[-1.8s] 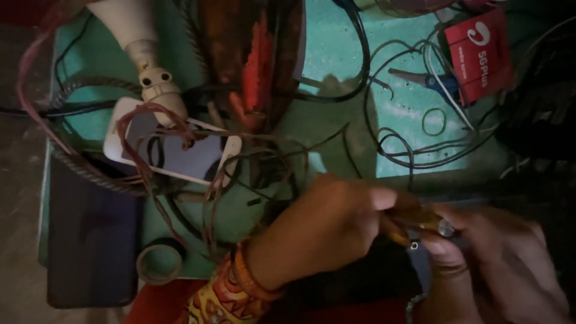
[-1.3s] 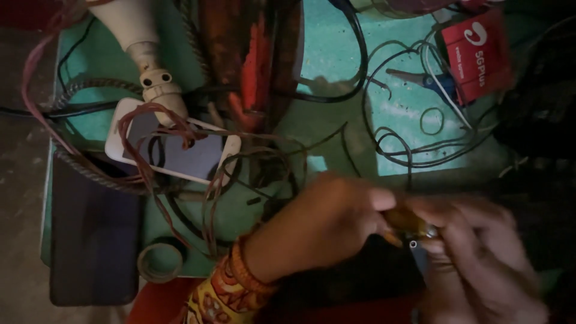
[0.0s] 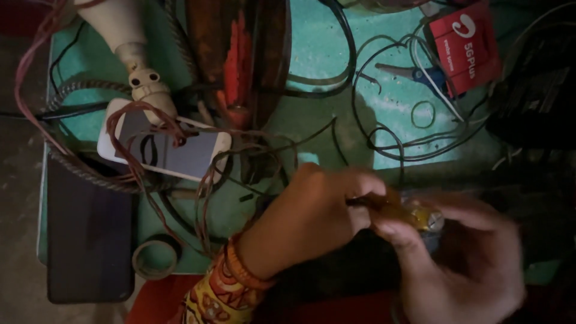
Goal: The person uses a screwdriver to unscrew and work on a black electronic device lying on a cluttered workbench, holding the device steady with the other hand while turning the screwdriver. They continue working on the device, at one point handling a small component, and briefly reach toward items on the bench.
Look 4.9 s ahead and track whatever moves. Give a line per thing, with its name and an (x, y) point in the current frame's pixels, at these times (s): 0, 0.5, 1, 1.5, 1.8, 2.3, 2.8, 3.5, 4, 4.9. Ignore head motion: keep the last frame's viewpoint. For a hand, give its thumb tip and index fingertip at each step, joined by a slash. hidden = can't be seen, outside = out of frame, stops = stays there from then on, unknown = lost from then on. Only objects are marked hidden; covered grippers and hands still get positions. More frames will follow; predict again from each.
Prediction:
yellow-handled screwdriver: (400, 211) (453, 219) (422, 214) (411, 226) (403, 236) (398, 233) (374, 220) (378, 223) (393, 235) (382, 208)
left hand: (370, 212)/(382, 198) (327, 212)/(331, 180) (332, 223)/(335, 191) (329, 222)/(329, 195) (334, 223)/(325, 193) (328, 228)/(325, 194) (320, 229)/(309, 205) (324, 230)/(324, 197) (328, 228)/(329, 192) (329, 225)/(314, 204)
right hand: (388, 219)/(424, 200) (472, 212)/(489, 210) (446, 212)/(483, 222) (411, 237)/(419, 223) (405, 248)/(418, 229) (376, 244)/(381, 230) (368, 231)/(372, 227) (396, 249)/(380, 228) (404, 239)/(400, 237) (363, 215)/(369, 220)

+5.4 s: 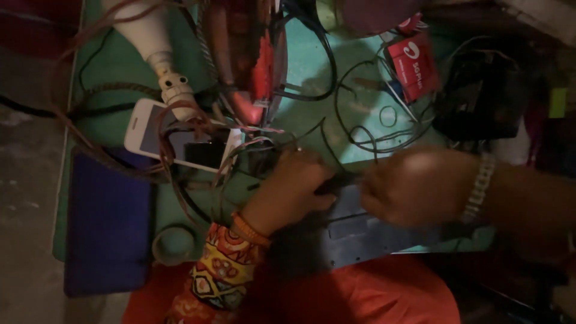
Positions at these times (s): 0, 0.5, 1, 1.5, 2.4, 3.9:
yellow-handled screwdriver: (387, 184) (397, 188) (378, 196) (375, 189) hidden (378, 194)
right hand: (387, 193)/(381, 180) (398, 198)/(397, 182) (377, 202)/(370, 197) (377, 199)/(371, 194) (364, 193)/(365, 189) (377, 197)/(368, 190)

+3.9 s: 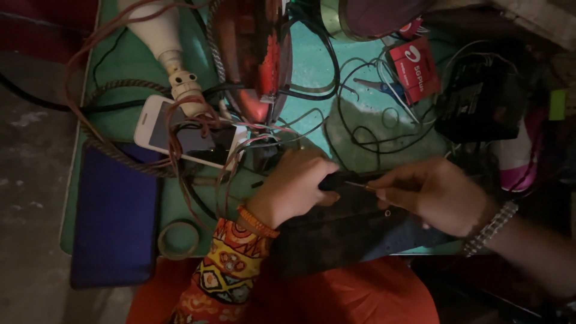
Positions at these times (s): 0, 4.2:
yellow-handled screwdriver: (380, 191) outside
right hand: (379, 194)/(371, 188) outside/(501, 323)

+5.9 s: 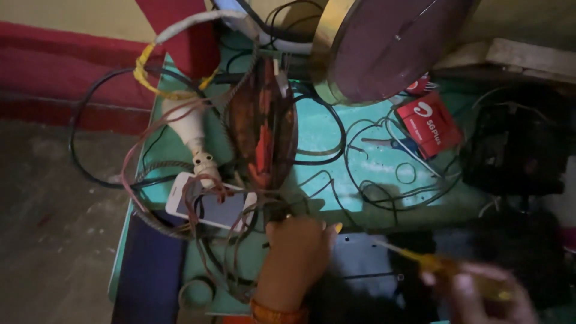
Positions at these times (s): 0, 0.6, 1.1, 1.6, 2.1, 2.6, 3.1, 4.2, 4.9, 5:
yellow-handled screwdriver: (441, 267) (414, 273) (404, 270) (373, 232) (361, 228) hidden hidden (381, 248) (369, 224) hidden
left hand: (336, 229)/(320, 240) (334, 223)/(321, 233) (336, 218)/(320, 233) (332, 216)/(321, 231) (321, 224)/(325, 225) (321, 224)/(324, 223) (322, 224)/(323, 223) (328, 217)/(322, 224) (324, 223)/(325, 219) (323, 227)/(328, 219)
right hand: (460, 276)/(461, 268) (423, 274)/(427, 269) (418, 294)/(412, 264) (373, 241)/(379, 232) (357, 223)/(379, 259) (349, 223)/(373, 252) (353, 232)/(380, 245) (385, 245)/(384, 248) (358, 226)/(362, 238) (359, 224)/(361, 236)

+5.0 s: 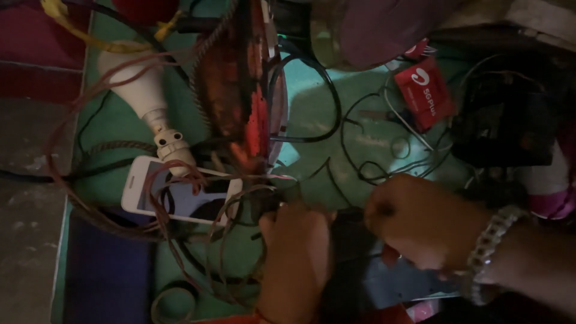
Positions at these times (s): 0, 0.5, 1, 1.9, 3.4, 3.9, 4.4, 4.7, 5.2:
yellow-handled screwdriver: hidden hidden hidden (392, 234) (382, 226) (390, 220) (398, 225) (415, 235) (402, 235)
left hand: (322, 228)/(326, 217) (318, 227)/(319, 230) (316, 231)/(319, 236) (324, 227)/(325, 228) (322, 227)/(323, 226) (329, 228)/(328, 228) (328, 234)/(333, 224) (329, 233)/(333, 216) (323, 231)/(329, 222)
right hand: (368, 225)/(369, 236) (364, 234)/(367, 236) (392, 252)/(375, 227) (397, 248)/(384, 226) (391, 239)/(384, 227) (397, 232)/(404, 222) (417, 241)/(404, 225) (422, 246)/(417, 237) (402, 247)/(397, 236)

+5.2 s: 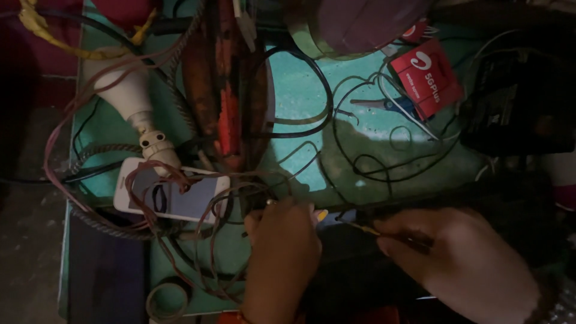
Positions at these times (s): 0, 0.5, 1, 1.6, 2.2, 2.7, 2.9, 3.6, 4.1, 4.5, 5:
yellow-handled screwdriver: (385, 236) (367, 229) (374, 220) (383, 209) (384, 231) (365, 225) (374, 226) (399, 230) (382, 231) (370, 219) hidden
left hand: (305, 230)/(312, 221) (311, 232)/(317, 214) (310, 221)/(313, 215) (309, 224)/(315, 219) (310, 225)/(315, 223) (311, 227)/(315, 213) (313, 215)/(315, 211) stops
right hand: (382, 249)/(381, 236) (369, 243)/(366, 237) (391, 255)/(372, 228) (407, 237)/(383, 218) (387, 250)/(382, 241) (388, 243)/(369, 231) (388, 240)/(375, 225) (405, 236)/(402, 231) (382, 246)/(379, 240) (364, 232)/(367, 232) (387, 245)/(370, 223)

